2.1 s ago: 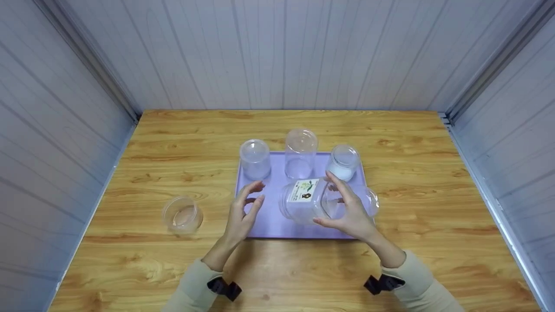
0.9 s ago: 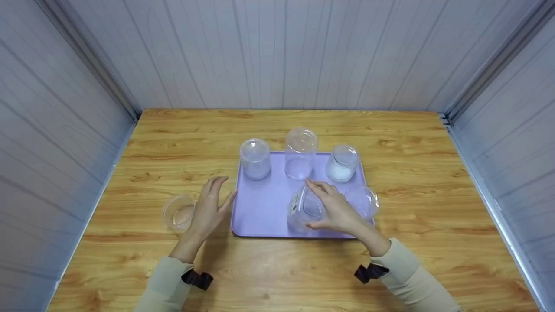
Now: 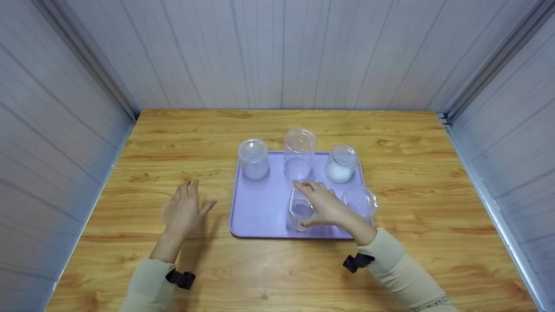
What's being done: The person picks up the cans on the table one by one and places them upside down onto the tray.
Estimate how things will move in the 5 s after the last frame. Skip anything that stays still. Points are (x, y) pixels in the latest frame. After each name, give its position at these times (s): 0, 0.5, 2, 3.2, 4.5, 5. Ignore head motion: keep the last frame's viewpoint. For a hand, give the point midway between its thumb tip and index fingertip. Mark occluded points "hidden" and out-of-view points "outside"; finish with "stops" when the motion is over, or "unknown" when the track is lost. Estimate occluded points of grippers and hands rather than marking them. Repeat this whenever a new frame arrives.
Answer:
short round clear plastic jar: (180, 214) (180, 214) (180, 214) (183, 211) (214, 200) (223, 194)
left hand: (203, 189) (198, 195) (188, 200) (189, 200) (208, 188) (214, 183)
right hand: (293, 201) (290, 201) (289, 199) (286, 199) (288, 180) (284, 181)

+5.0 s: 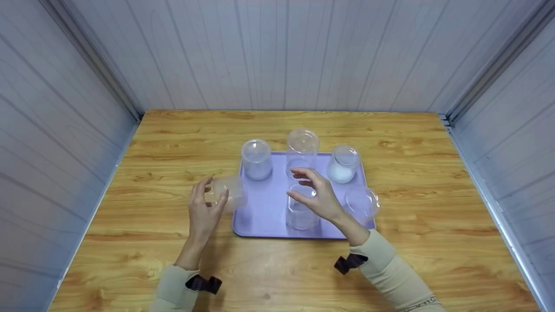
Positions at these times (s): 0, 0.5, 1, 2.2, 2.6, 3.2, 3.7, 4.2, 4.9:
short round clear plastic jar: (226, 193) (234, 192) (241, 193) (257, 193) (257, 193) (257, 194) (258, 195) (256, 200) (260, 205)
left hand: (217, 182) (222, 180) (226, 182) (239, 182) (239, 183) (239, 183) (234, 182) (224, 184) (216, 184)
right hand: (287, 180) (282, 183) (275, 184) (266, 185) (265, 186) (262, 188) (257, 187) (251, 195) (249, 201)

